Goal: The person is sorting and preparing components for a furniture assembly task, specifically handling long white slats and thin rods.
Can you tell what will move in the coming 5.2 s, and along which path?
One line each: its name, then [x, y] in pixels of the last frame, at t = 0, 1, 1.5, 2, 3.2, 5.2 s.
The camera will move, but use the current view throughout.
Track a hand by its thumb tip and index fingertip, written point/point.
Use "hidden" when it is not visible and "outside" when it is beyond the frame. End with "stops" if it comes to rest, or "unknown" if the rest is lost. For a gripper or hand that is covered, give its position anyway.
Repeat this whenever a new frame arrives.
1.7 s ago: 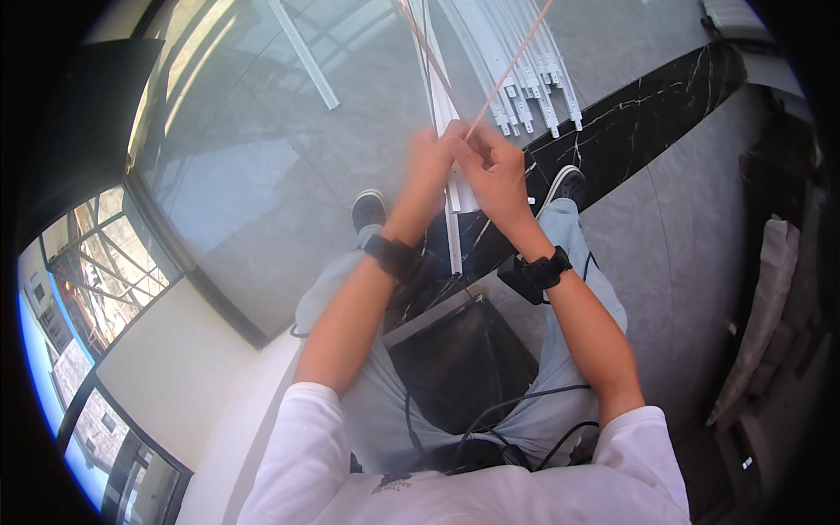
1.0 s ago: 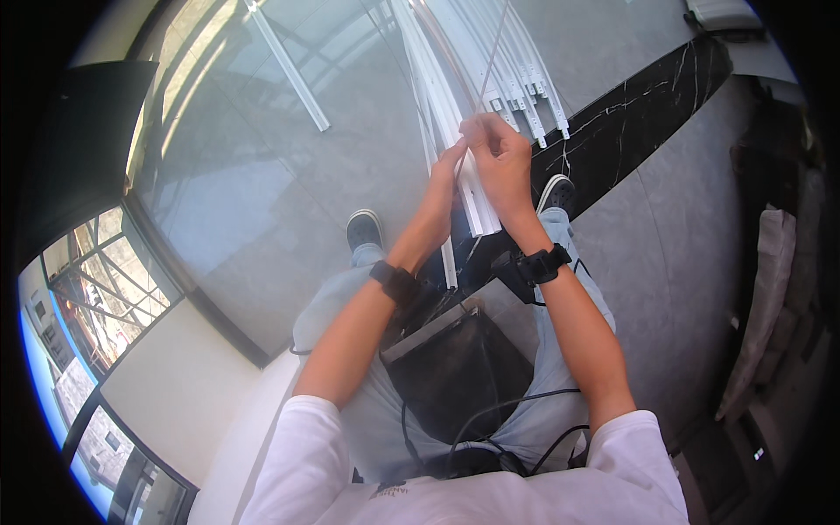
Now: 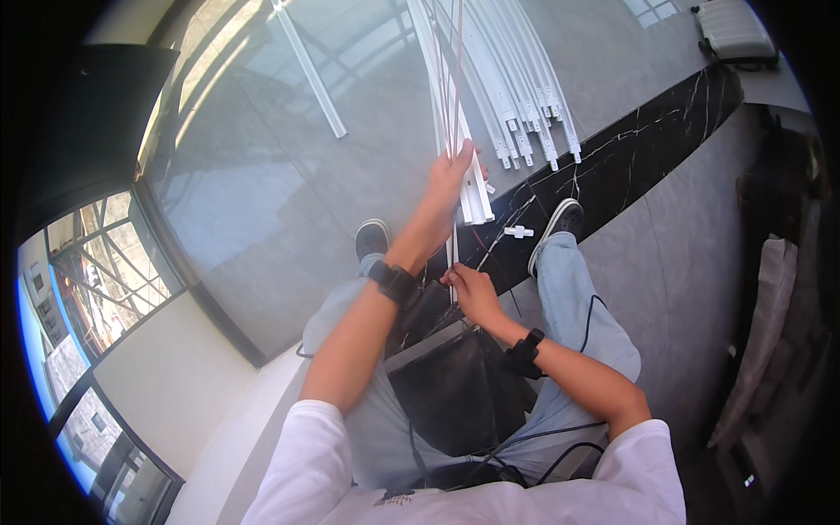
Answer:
bundle of thin copper rods: [453, 131] [312, 208] [320, 179] [345, 151] [354, 211] hidden
wide white channel slat: [449, 112] [350, 166] [326, 128] [341, 118] [298, 101] hidden
narrow white slat: [437, 131] [436, 134] [346, 84] [312, 60] outside outside
left hand: [459, 134]/[476, 151] [333, 188]/[366, 208] [339, 166]/[374, 185] [355, 158]/[383, 172] [397, 193]/[462, 198] unknown
right hand: [453, 271]/[450, 275] [443, 260]/[456, 253] [434, 234]/[445, 220] [391, 196]/[388, 180] [608, 480]/[605, 469] unknown

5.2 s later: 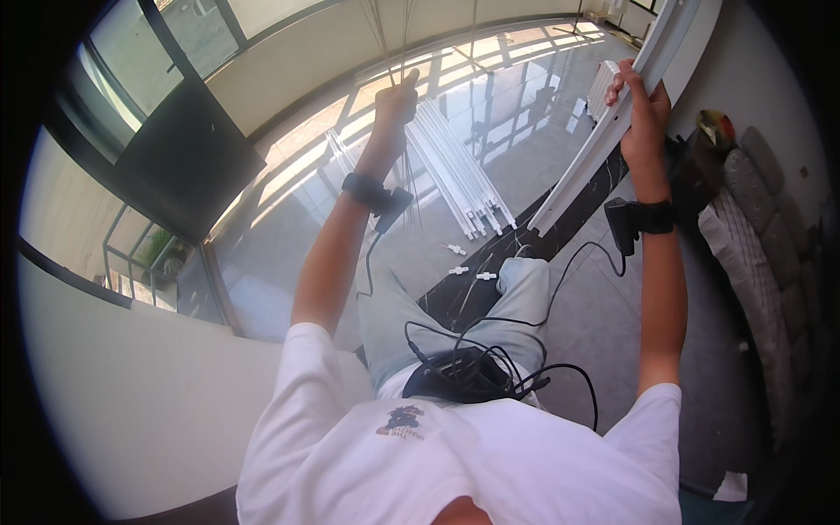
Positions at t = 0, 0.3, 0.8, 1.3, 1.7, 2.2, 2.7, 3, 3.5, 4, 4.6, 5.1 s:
bundle of thin copper rods: [398, 102] [417, 157] [422, 210] [419, 220] [429, 211] [424, 208] [316, 173] [265, 171] [246, 163] [224, 171] stops
wide white channel slat: [627, 102] [634, 170] [633, 212] [621, 215] [627, 217] [631, 222] [575, 211] [531, 246] [539, 278] [521, 258] stops
left hand: [415, 70]/[402, 97] [433, 137]/[421, 165] [430, 193]/[424, 216] [431, 199]/[425, 225] [444, 196]/[439, 219] [425, 183]/[425, 211] [279, 140]/[298, 168] [215, 150]/[238, 170] [185, 146]/[208, 165] [173, 147]/[195, 166] [182, 137]/[196, 160] [191, 141]/[193, 160]
right hand: [627, 63]/[631, 72] [615, 160]/[622, 178] [620, 199]/[623, 210] [608, 205]/[613, 216] [606, 212]/[612, 223] [614, 212]/[622, 226] [591, 274]/[594, 273] [564, 312]/[564, 310] [561, 312]/[562, 291] [472, 258]/[494, 194] [366, 245]/[368, 228] [364, 257]/[371, 243]

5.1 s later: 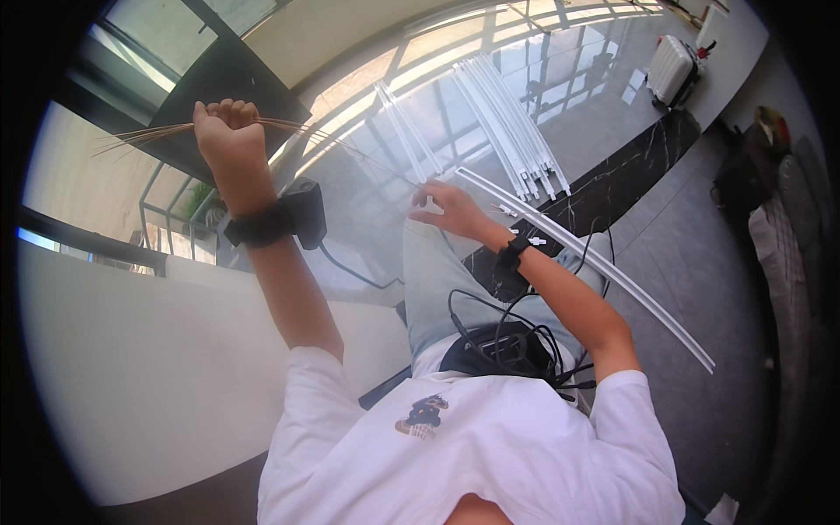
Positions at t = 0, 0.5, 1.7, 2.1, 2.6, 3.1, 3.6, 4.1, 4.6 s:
bundle of thin copper rods: [262, 121] [247, 132] [346, 138] [348, 129] [345, 128] [352, 127] [335, 111] [343, 118] [362, 121]
left hand: [217, 95]/[220, 115] [185, 95]/[196, 106] [344, 128]/[369, 139] [355, 129]/[377, 135] [380, 137]/[399, 140] [373, 130]/[393, 133] [343, 109]/[362, 119] [363, 126]/[381, 137] [401, 140]/[406, 130]
right hand: [411, 218]/[420, 203] [413, 223]/[420, 226] [428, 192]/[431, 198] [433, 192]/[440, 204] [435, 188]/[442, 207] [431, 185]/[438, 200] [432, 202]/[440, 215] [438, 204]/[445, 220] [443, 199]/[450, 217]

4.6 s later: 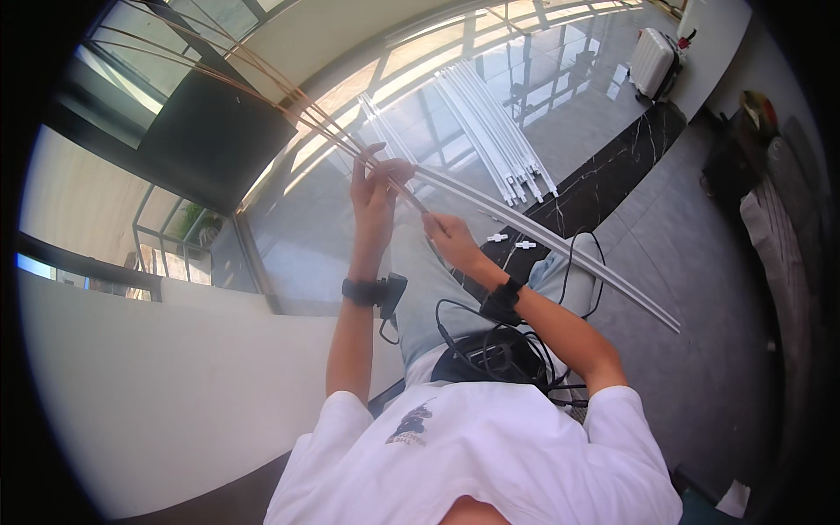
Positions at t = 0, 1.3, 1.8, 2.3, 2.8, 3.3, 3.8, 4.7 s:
bundle of thin copper rods: [339, 142] [313, 152] [341, 119] hidden hidden hidden [245, 169] [355, 142]
left hand: [377, 159]/[381, 148] [329, 158]/[319, 136] [318, 149]/[312, 133] [240, 147]/[261, 160] [223, 155]/[246, 183] [225, 169]/[256, 190] [229, 156]/[255, 163] [384, 144]/[384, 151]
right hand: [424, 213]/[432, 230] [409, 236]/[418, 250] [414, 232]/[426, 249] [403, 245]/[410, 255] [388, 241]/[391, 248] [388, 248]/[393, 256] [411, 228]/[409, 207] [499, 461]/[486, 460]

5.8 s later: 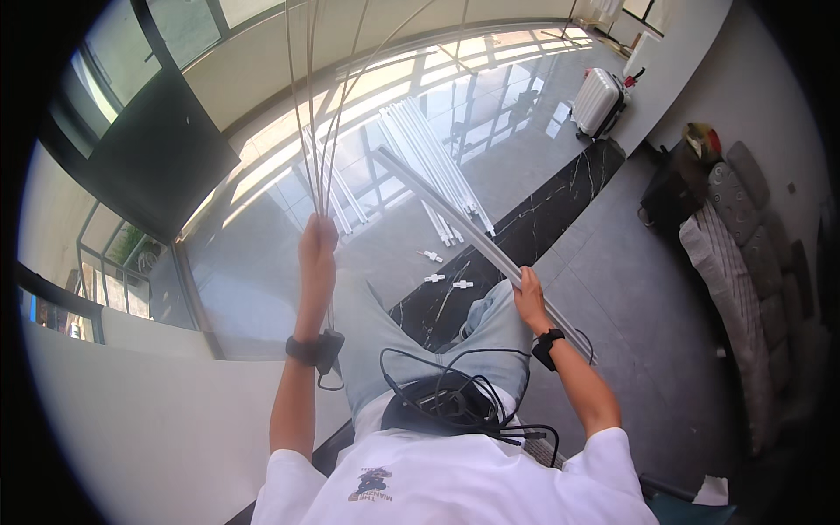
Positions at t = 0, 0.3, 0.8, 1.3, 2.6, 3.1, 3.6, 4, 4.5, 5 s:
bundle of thin copper rods: [320, 197] [315, 212] [303, 226] [319, 206] [388, 220] [432, 228] [476, 250] [503, 275] [519, 281] [497, 265]
wide white channel slat: [492, 252] [584, 190] [724, 261] [631, 224] [430, 244] [442, 265] [459, 288] [479, 306] [485, 313] [457, 314]
left hand: [326, 221]/[332, 236] [320, 227]/[323, 258] [312, 232]/[319, 261] [341, 221]/[337, 242] [381, 223]/[387, 244] [416, 226]/[423, 242] [465, 244]/[466, 257] [493, 273]/[492, 278] [496, 275]/[491, 282] [481, 274]/[482, 273]
right hand: [516, 276]/[520, 266] [567, 204]/[569, 210] [807, 212]/[803, 232] [676, 195]/[673, 215] [389, 294]/[391, 290] [451, 250]/[446, 231] [486, 259]/[493, 254] [516, 294]/[521, 284] [514, 300]/[515, 286] [510, 287]/[511, 276]

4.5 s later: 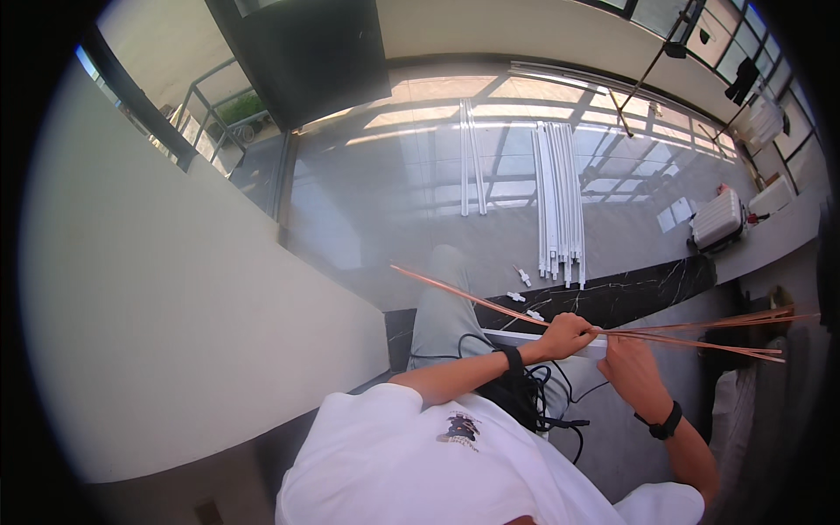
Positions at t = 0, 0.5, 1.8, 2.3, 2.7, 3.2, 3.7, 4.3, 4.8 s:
bundle of thin copper rods: [601, 332] [590, 310] [589, 312] [585, 319] [587, 315] [580, 313] [447, 123] [475, 190] [516, 265]
wide white channel slat: [558, 344] [544, 332] [563, 321] [585, 321] [577, 336] [584, 327] [565, 335] [567, 338] [577, 327]
left hand: [587, 318]/[578, 321] [576, 311]/[574, 310] [565, 314]/[562, 316] [579, 304]/[567, 314] [579, 311]/[563, 319] [579, 300]/[571, 307] [470, 127]/[474, 161] [494, 172]/[520, 204] [568, 288]/[566, 318]
right hand: [597, 346]/[603, 336] [600, 334]/[604, 326] [593, 342]/[598, 338] [596, 344]/[598, 336] [603, 344]/[599, 332] [589, 342]/[594, 327] [594, 342]/[598, 329] [596, 344]/[599, 332] [594, 324]/[599, 307]

